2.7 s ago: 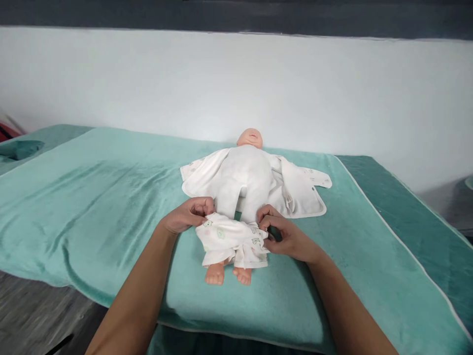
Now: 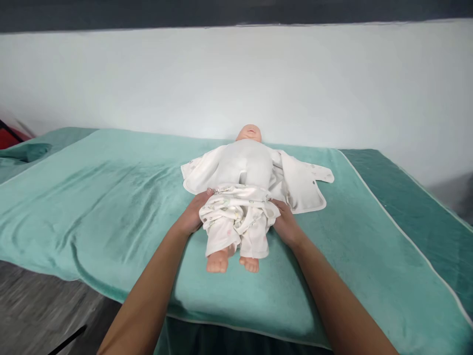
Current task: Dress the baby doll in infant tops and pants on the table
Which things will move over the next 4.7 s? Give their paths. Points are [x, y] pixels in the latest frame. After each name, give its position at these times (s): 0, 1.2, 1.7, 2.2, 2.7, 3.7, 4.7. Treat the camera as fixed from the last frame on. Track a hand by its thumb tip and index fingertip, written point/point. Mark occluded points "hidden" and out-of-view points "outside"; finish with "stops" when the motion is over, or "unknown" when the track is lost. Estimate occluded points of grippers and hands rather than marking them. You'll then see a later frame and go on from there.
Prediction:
white patterned baby pants: [239, 217] [238, 207] [240, 208] [241, 204] [240, 203] [240, 209] [243, 202]
left hand: [215, 188]/[218, 203] [220, 166]/[215, 170] [232, 173]/[232, 174] [232, 174]/[232, 172] [221, 169]/[222, 162] [237, 161]/[234, 161] [230, 147]/[228, 149]
right hand: [261, 200]/[260, 212] [263, 165]/[267, 171] [260, 178]/[263, 177] [261, 172]/[260, 168] [264, 169]/[265, 168] [253, 170]/[259, 163] [246, 149]/[250, 150]

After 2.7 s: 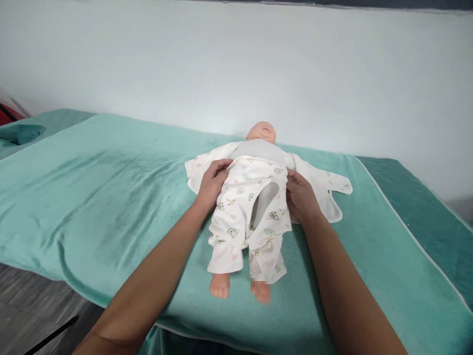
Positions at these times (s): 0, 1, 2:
left hand: [231, 171]/[232, 163] [250, 164]/[246, 163] [240, 146]/[238, 148]
right hand: [279, 174]/[279, 173] [268, 175]/[274, 168] [259, 150]/[263, 152]

